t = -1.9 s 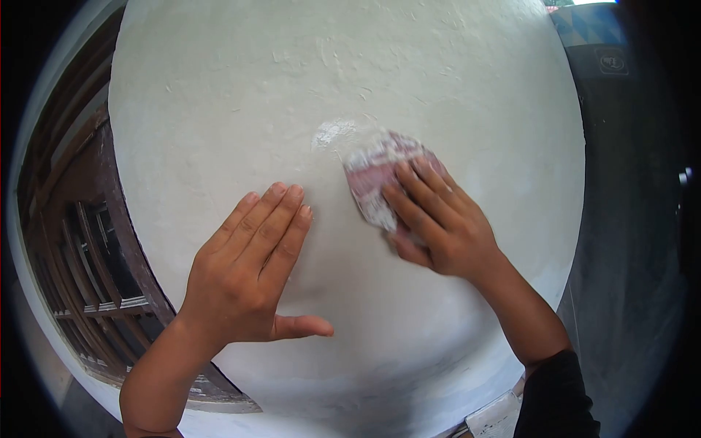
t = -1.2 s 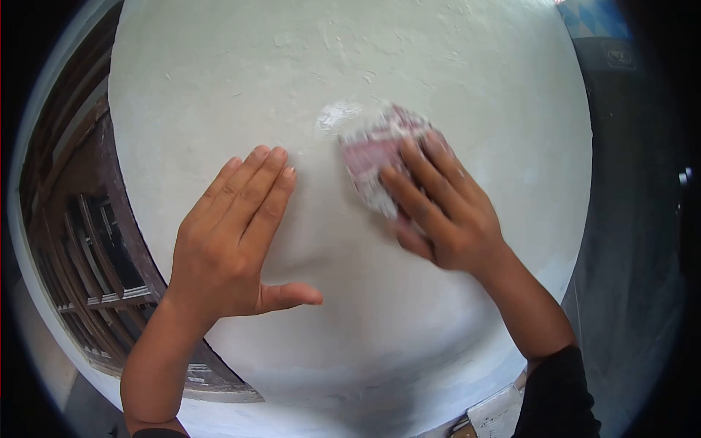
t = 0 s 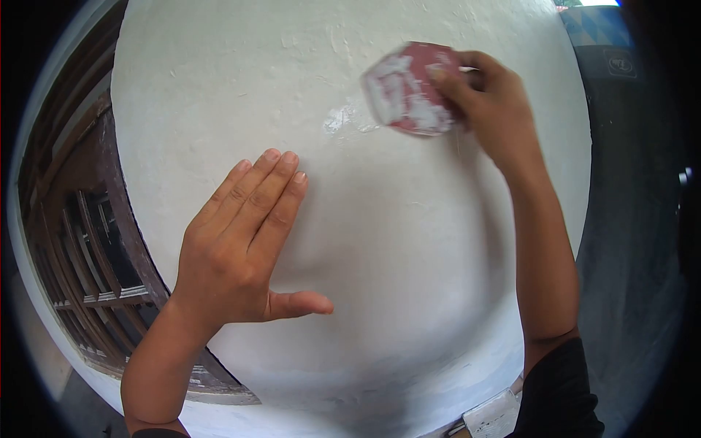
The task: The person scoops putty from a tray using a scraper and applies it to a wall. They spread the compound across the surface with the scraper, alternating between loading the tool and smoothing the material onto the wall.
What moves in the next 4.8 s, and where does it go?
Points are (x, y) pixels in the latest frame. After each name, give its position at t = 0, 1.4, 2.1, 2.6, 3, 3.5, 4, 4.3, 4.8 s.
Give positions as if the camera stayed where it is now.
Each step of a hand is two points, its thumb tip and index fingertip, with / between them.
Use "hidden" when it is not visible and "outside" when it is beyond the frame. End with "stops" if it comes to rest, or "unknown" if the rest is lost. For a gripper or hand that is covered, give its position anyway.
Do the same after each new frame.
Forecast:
red hexagonal putty scraper: (416, 89) (412, 129) (455, 130) (399, 115) (468, 131) (390, 194) (414, 138) (413, 131) (436, 123)
left hand: (339, 307)/(294, 181) (354, 302)/(311, 187) (350, 305)/(304, 191) (350, 305)/(302, 196) (356, 310)/(304, 199) unknown
right hand: (434, 73)/(445, 72) (446, 116)/(447, 108) (480, 116)/(478, 109) (414, 113)/(415, 105) (483, 168)/(493, 131) (381, 244)/(383, 203) (440, 142)/(438, 141) (452, 137)/(447, 128) (469, 129)/(463, 125)

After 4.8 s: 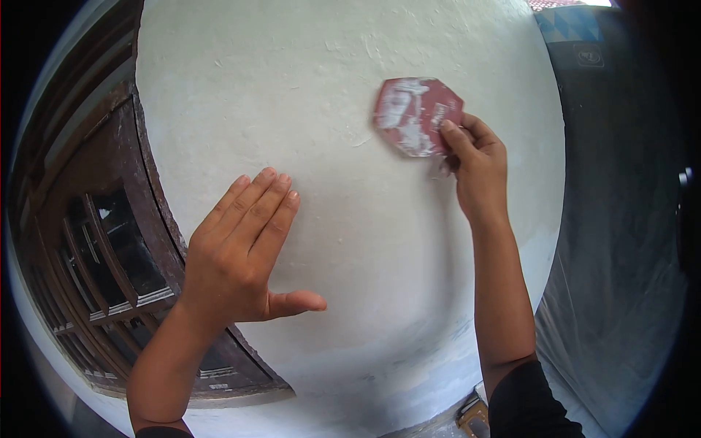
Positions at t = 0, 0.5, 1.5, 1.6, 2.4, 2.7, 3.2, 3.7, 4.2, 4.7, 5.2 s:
red hexagonal putty scraper: (418, 117) (398, 128) (420, 138) (416, 135) (450, 114) (456, 122) (464, 105) (431, 122) (417, 142) (498, 123) (471, 123)
left hand: (335, 306)/(287, 200) (327, 308)/(287, 198) (309, 315)/(270, 211) unknown
right hand: (446, 119)/(441, 117) (425, 121)/(420, 121) (444, 134)/(440, 129) (444, 131)/(438, 126) (467, 111)/(461, 110) (475, 118)/(471, 118) (487, 104)/(481, 102) (461, 118)/(452, 115) (445, 136)/(440, 132) (514, 120)/(507, 118) (496, 121)/(488, 119)

